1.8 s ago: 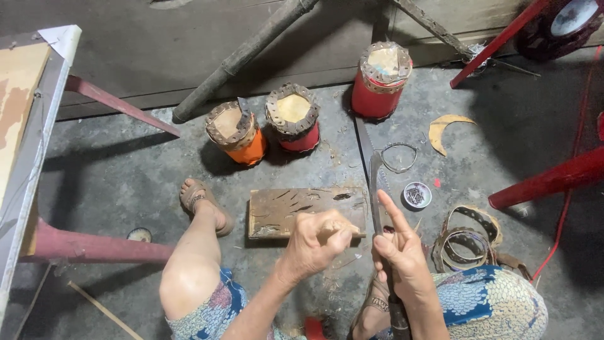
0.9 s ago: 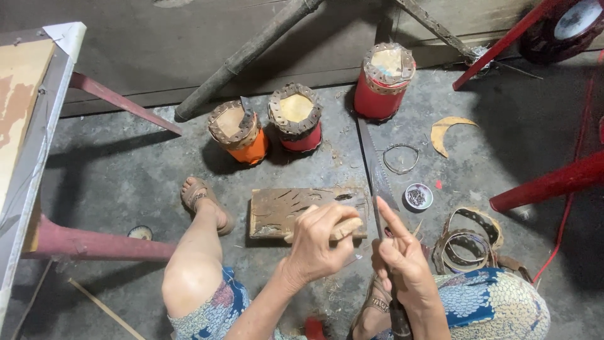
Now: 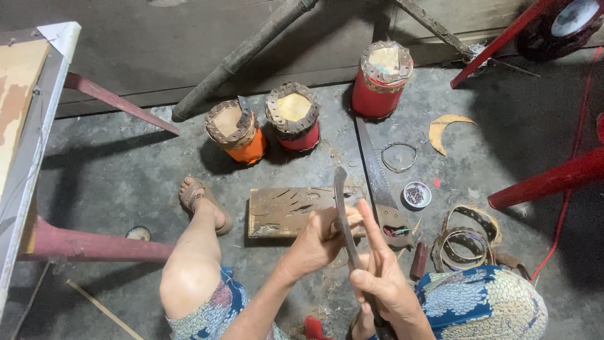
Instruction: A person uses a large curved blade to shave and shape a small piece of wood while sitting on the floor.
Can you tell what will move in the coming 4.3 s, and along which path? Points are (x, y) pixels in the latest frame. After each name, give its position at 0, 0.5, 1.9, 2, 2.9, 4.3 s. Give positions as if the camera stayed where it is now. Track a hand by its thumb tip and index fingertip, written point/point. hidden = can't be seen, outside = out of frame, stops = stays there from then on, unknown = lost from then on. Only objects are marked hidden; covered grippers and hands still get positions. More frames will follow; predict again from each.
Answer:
large curved blade: (351, 249) (347, 248) (371, 235) (388, 235) (383, 235) (351, 249)
small flat wood piece: (347, 219) (355, 223) (347, 240) (351, 237) (345, 216) (359, 220)
left hand: (355, 237)/(362, 222) (361, 243)/(364, 227) (357, 242)/(365, 237) (365, 243)/(369, 239) (350, 214)/(355, 213) (355, 230)/(371, 215)
right hand: (350, 274)/(362, 204) (341, 273)/(362, 207) (364, 250)/(367, 211) (383, 242)/(375, 205) (389, 248)/(363, 205) (346, 268)/(374, 202)

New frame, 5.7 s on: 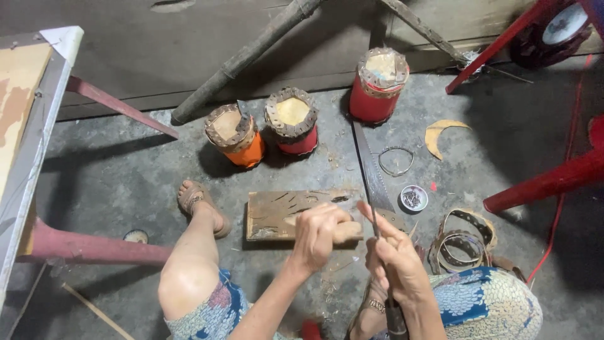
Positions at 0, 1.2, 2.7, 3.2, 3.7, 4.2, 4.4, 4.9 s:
large curved blade: (378, 238) (345, 253) (345, 246) (385, 234) (376, 240) (377, 239) (380, 239) (386, 237)
small flat wood piece: (338, 229) (297, 210) (353, 222) (332, 238) (334, 230) (342, 238) (343, 238) (329, 231)
left hand: (353, 226)/(356, 233) (341, 212)/(336, 220) (354, 225)/(359, 223) (327, 209)/(354, 210) (333, 207)/(340, 208) (345, 217)/(347, 215) (342, 217)/(354, 213) (336, 217)/(344, 202)
right hand: (375, 242)/(361, 206) (344, 273)/(347, 207) (340, 261)/(352, 207) (380, 231)/(376, 199) (384, 242)/(349, 212) (388, 242)/(363, 228) (392, 243)/(365, 227) (396, 240)/(362, 202)

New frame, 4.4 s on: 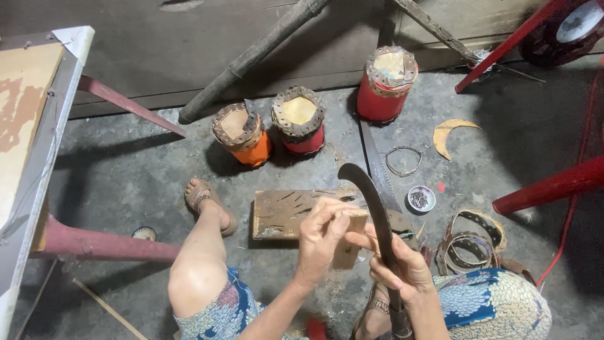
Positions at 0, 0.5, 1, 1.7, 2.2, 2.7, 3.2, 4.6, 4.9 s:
large curved blade: (385, 240) (391, 238) (351, 249) (352, 251) (352, 253) (348, 250) (367, 245) (376, 237) (383, 237)
small flat wood piece: (348, 238) (334, 231) (351, 220) (352, 221) (352, 221) (353, 225) (346, 228) (340, 242) (336, 249)
left hand: (347, 218)/(359, 213) (341, 217)/(349, 202) (344, 219)/(364, 222) (343, 246)/(362, 223) (344, 251)/(361, 224) (339, 240)/(358, 221) (333, 218)/(364, 226) (332, 212)/(361, 234) (343, 218)/(357, 220)
right hand: (397, 244)/(370, 228) (401, 241)/(367, 202) (347, 264)/(361, 201) (349, 267)/(361, 201) (350, 273)/(362, 201) (342, 264)/(351, 208) (365, 255)/(358, 200) (369, 239)/(369, 203) (377, 235)/(373, 198)

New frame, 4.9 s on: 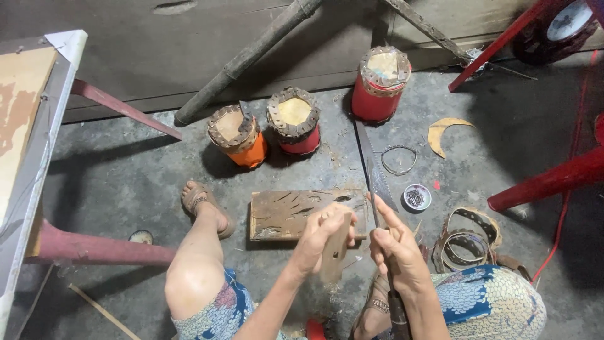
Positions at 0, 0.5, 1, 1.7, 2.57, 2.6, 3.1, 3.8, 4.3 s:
large curved blade: (380, 236) (376, 237) (376, 239) (379, 240) (365, 243) (361, 243) (338, 249) (335, 252) (330, 252)
small flat wood piece: (334, 248) (330, 246) (327, 247) (337, 225) (335, 241) (336, 239) (346, 217) (345, 221) (344, 223)
left hand: (340, 217)/(354, 219) (296, 192)/(342, 216) (329, 201)/(339, 214) (354, 223)/(346, 219) (321, 200)/(356, 216) (322, 202)/(356, 219) (336, 215)/(353, 228) (341, 211)/(347, 230) (345, 220)/(355, 223)
right hand: (374, 234)/(371, 197) (369, 229)/(368, 197) (371, 229)/(367, 199) (378, 234)/(366, 199) (369, 244)/(355, 196) (363, 244)/(355, 194) (339, 254)/(353, 197) (340, 263)/(348, 200) (334, 264)/(347, 203)

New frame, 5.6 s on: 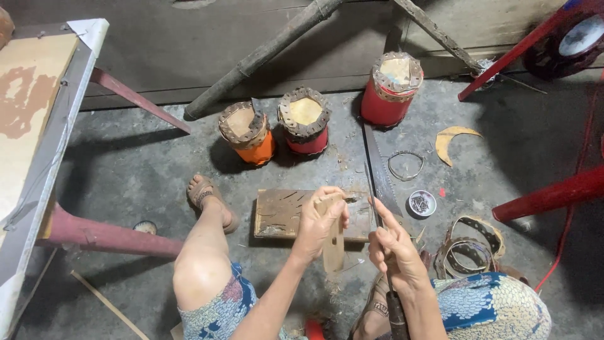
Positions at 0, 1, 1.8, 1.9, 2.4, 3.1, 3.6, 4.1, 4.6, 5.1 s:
large curved blade: (381, 236) (353, 260) (349, 274) (349, 274) (349, 274) (348, 258) (353, 250) (343, 233) (370, 230) (367, 252)
small flat wood piece: (333, 233) (324, 236) (322, 229) (324, 229) (326, 231) (327, 216) (315, 218) (328, 206) (334, 197) (320, 224)
left hand: (344, 203)/(345, 196) (291, 185)/(328, 188) (288, 191)/(329, 199) (288, 190)/(328, 199) (320, 197)/(330, 198) (327, 210)/(337, 186) (326, 208)/(321, 189) (336, 218)/(343, 195) (329, 206)/(339, 196) (334, 206)/(337, 198)
right hand: (377, 231)/(371, 200) (345, 244)/(358, 227) (335, 257)/(321, 221) (327, 258)/(322, 253) (325, 258)/(320, 256) (337, 262)/(349, 226) (338, 238)/(353, 217) (342, 240)/(348, 184) (367, 210)/(366, 183) (354, 253)/(366, 219)

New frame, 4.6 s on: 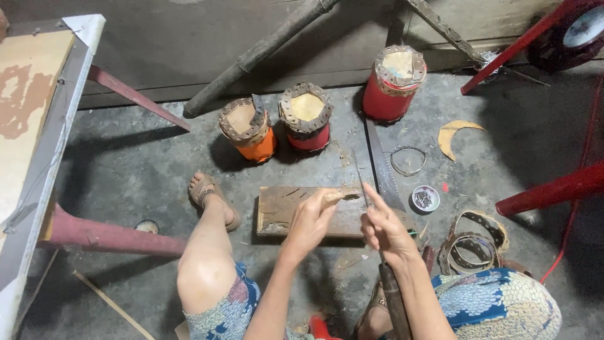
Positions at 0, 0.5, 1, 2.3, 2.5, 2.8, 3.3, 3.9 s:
large curved blade: (374, 231) (370, 252) (376, 231) (479, 236) (486, 229) (432, 220) (393, 208) (391, 198)
small flat wood piece: (335, 197) (321, 225) (311, 215) (324, 200) (323, 199) (319, 200) (327, 190) (331, 187)
left hand: (330, 207)/(341, 196) (336, 207)/(338, 198) (332, 207)/(339, 192) (337, 196)/(338, 182) (339, 194)/(344, 181) (338, 191)/(344, 184) (345, 189)/(350, 185) (347, 192)/(355, 181)
right hand: (369, 210)/(367, 182) (356, 253)/(367, 218) (369, 229)/(360, 222) (453, 255)/(430, 243) (467, 230)/(451, 224) (419, 226)/(410, 227) (382, 217)/(383, 219) (380, 211)/(381, 212)

